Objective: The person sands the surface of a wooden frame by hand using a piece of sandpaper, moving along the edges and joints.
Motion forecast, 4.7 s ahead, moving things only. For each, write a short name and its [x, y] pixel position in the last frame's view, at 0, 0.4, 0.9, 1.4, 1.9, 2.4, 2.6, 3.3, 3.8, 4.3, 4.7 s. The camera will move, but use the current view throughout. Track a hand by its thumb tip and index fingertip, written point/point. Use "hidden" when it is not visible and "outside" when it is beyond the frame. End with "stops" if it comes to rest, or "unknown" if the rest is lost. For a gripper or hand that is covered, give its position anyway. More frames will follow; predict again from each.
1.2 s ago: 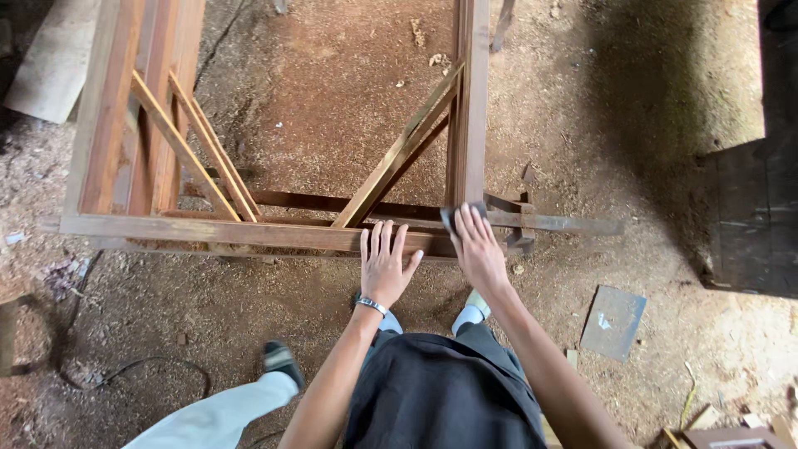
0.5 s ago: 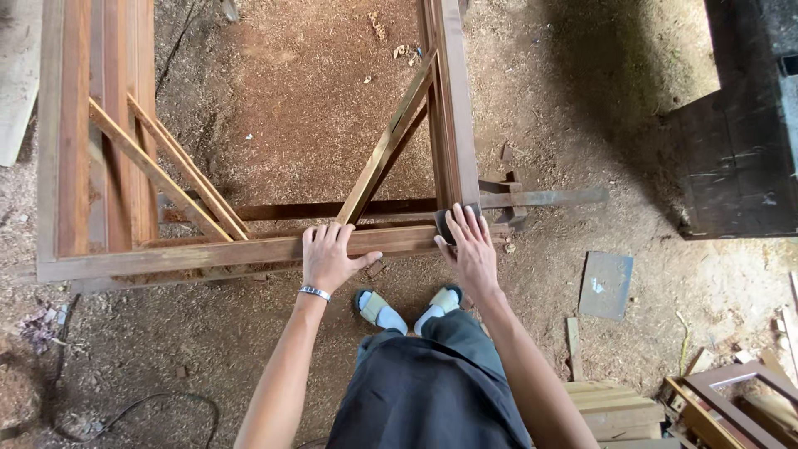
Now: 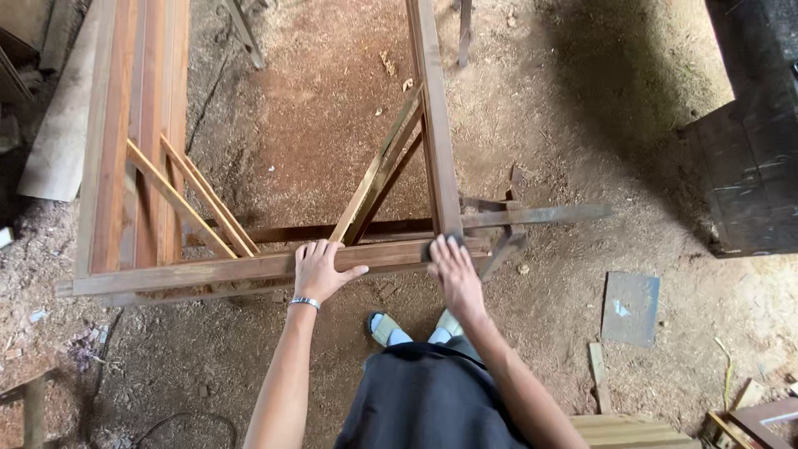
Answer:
dark gray sandpaper piece: [445, 246] [453, 245] [460, 260] [405, 253] [427, 246] [474, 235] [410, 251] [412, 263] [449, 262] [487, 264] [467, 254]
left hand: [368, 270]/[340, 246] [374, 279]/[346, 251] [376, 277]/[348, 248] [373, 275]/[346, 251] [367, 275]/[350, 251] [365, 277]/[352, 252] [371, 280]/[357, 254] [387, 290]/[374, 258] [394, 286]/[372, 255] [395, 290]/[374, 260] [385, 289]/[364, 261]
right hand: [436, 265]/[438, 241] [447, 268]/[448, 245] [435, 282]/[440, 254] [388, 271]/[390, 245] [415, 261]/[425, 238] [463, 247]/[471, 232] [414, 270]/[398, 244] [405, 276]/[404, 252] [456, 284]/[440, 255] [468, 281]/[473, 254] [457, 270]/[462, 244]

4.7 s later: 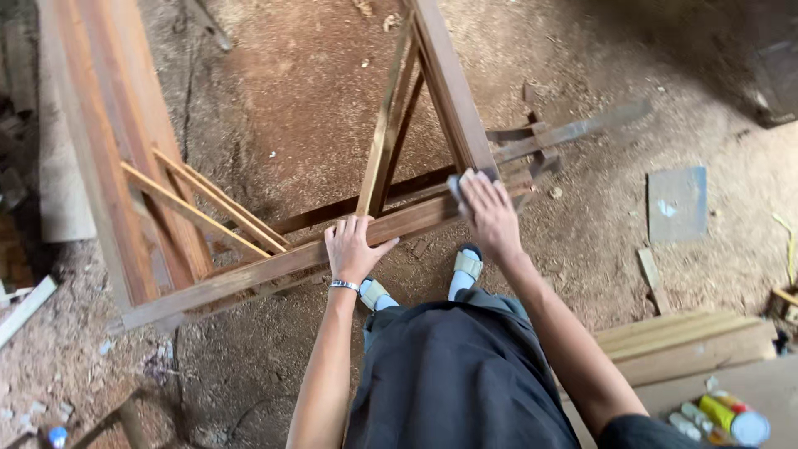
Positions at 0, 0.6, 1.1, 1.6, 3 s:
dark gray sandpaper piece: [471, 186] [452, 202] [494, 179] [497, 189] [500, 162]
left hand: [399, 242]/[372, 220] [393, 241]/[372, 223] [397, 238]/[377, 218] [398, 240]/[378, 221] [377, 236]/[356, 202]
right hand: [465, 205]/[465, 177] [455, 214]/[455, 189] [467, 194]/[478, 173] [481, 201]/[481, 178] [495, 183]/[487, 159]

